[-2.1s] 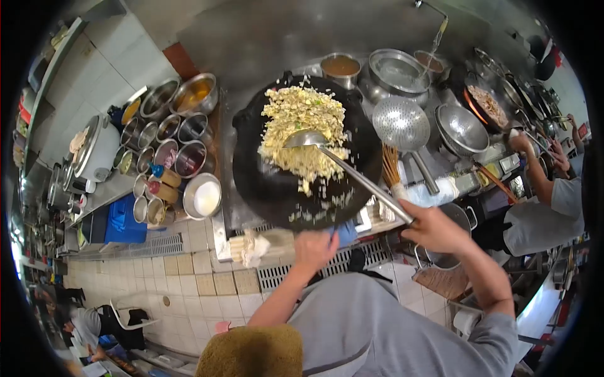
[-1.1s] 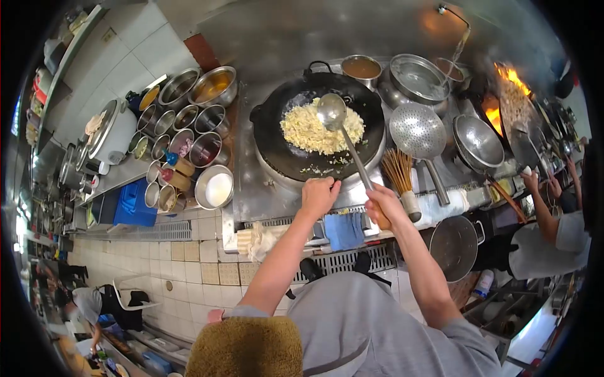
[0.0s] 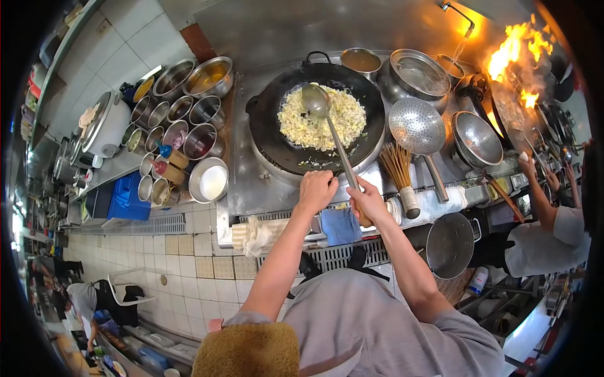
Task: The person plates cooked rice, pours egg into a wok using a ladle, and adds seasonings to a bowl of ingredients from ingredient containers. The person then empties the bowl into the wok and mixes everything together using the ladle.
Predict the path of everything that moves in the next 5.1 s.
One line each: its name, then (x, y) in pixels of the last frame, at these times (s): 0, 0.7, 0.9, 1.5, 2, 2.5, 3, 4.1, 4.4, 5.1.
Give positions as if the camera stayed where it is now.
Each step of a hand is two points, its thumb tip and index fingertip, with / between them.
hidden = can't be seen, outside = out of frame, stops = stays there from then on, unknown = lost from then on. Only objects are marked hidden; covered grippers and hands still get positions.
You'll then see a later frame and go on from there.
large black wok: (317, 120) (315, 123) (312, 121) (314, 119) (317, 158) (320, 136) (322, 140) (323, 120) stops
long-handled steel ladle: (336, 139) (350, 133) (356, 120) (360, 150) (375, 196) (361, 169) (362, 147) (376, 135) (379, 145) (343, 125)
left hand: (337, 179)/(329, 184) (335, 180)/(328, 178) (334, 180)/(328, 178) (336, 181)/(327, 181) (339, 209)/(326, 215) (340, 206)/(327, 212) (345, 216)/(331, 223) (376, 241)/(375, 231) (377, 238)/(376, 230) (366, 257)/(361, 250)
right hand: (350, 191)/(348, 177) (364, 182)/(362, 174) (360, 173)/(364, 159) (403, 209)/(403, 187) (444, 274)/(436, 245) (423, 245)/(416, 216) (410, 220)/(410, 193) (400, 182)/(394, 172) (410, 201)/(402, 190) (370, 162)/(364, 155)

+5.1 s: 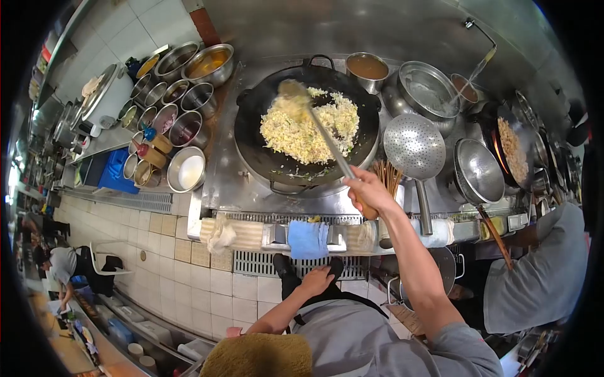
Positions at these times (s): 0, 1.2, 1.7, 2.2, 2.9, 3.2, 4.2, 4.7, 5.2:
large black wok: (307, 125) (299, 136) (294, 154) (299, 124) (302, 121) (302, 121) (302, 122) (303, 120) (305, 117)
long-handled steel ladle: (324, 135) (334, 181) (331, 205) (347, 125) (314, 140) (345, 140) (300, 149) (360, 133) (370, 77)
left hand: (333, 276)/(330, 267) (307, 224)/(294, 231) (299, 220)/(284, 226) (303, 192)/(291, 196) (300, 193)/(296, 192) stops
right hand: (346, 181)/(343, 171) (382, 258)/(385, 226) (392, 286)/(389, 253) (386, 248)/(380, 220) (325, 212)/(326, 200) (348, 208)/(350, 194) (312, 229)/(316, 207) (363, 234)/(373, 210) (373, 73)/(374, 78)

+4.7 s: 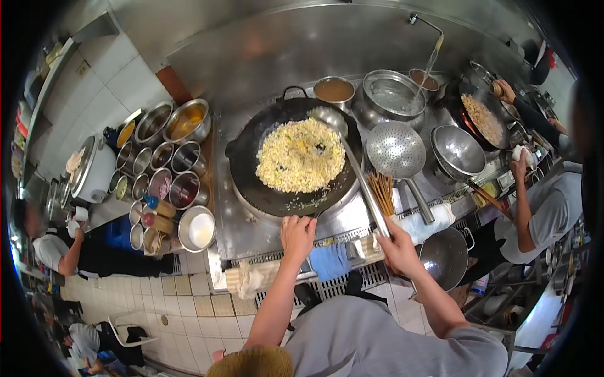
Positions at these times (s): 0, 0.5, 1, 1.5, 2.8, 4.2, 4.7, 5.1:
large black wok: (295, 157) (297, 152) (301, 151) (303, 155) (309, 168) (295, 167) stops
long-handled steel ladle: (351, 157) (343, 102) (395, 111) (405, 112) (339, 228) (356, 213) (304, 181) (321, 170)
right hand: (379, 239)/(381, 218) (344, 98)/(347, 102) (396, 121)/(395, 124) (409, 165)/(414, 148) (381, 284)/(374, 253) (414, 258)/(404, 233) (335, 239)/(332, 213) (349, 230)/(349, 205)

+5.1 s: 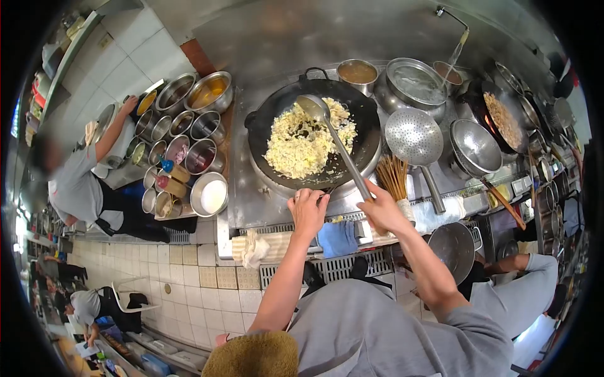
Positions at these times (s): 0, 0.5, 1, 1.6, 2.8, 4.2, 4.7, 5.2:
large black wok: (314, 136) (315, 134) (313, 135) (310, 137) (310, 137) (311, 169) (311, 145) (310, 137)
long-handled steel ladle: (337, 142) (327, 171) (322, 178) (329, 173) (355, 156) (352, 217) (361, 197) (353, 155)
crumpled white cloth: (254, 249) (254, 249) (254, 249) (254, 249) (291, 235) (307, 232) (302, 206) (292, 228)
left hand: (327, 196)/(323, 195) (327, 197)/(322, 195) (328, 197)/(322, 195) (273, 245)/(259, 229) (283, 222)/(293, 219) (303, 219)/(309, 218) (298, 195)/(302, 195) (291, 219)/(298, 219)
right hand: (359, 205)/(362, 180) (365, 233)/(359, 212) (366, 236)/(365, 210) (376, 234)/(374, 207) (402, 201)/(396, 177) (419, 275)/(411, 245) (419, 266)/(417, 232) (356, 211)/(365, 188)

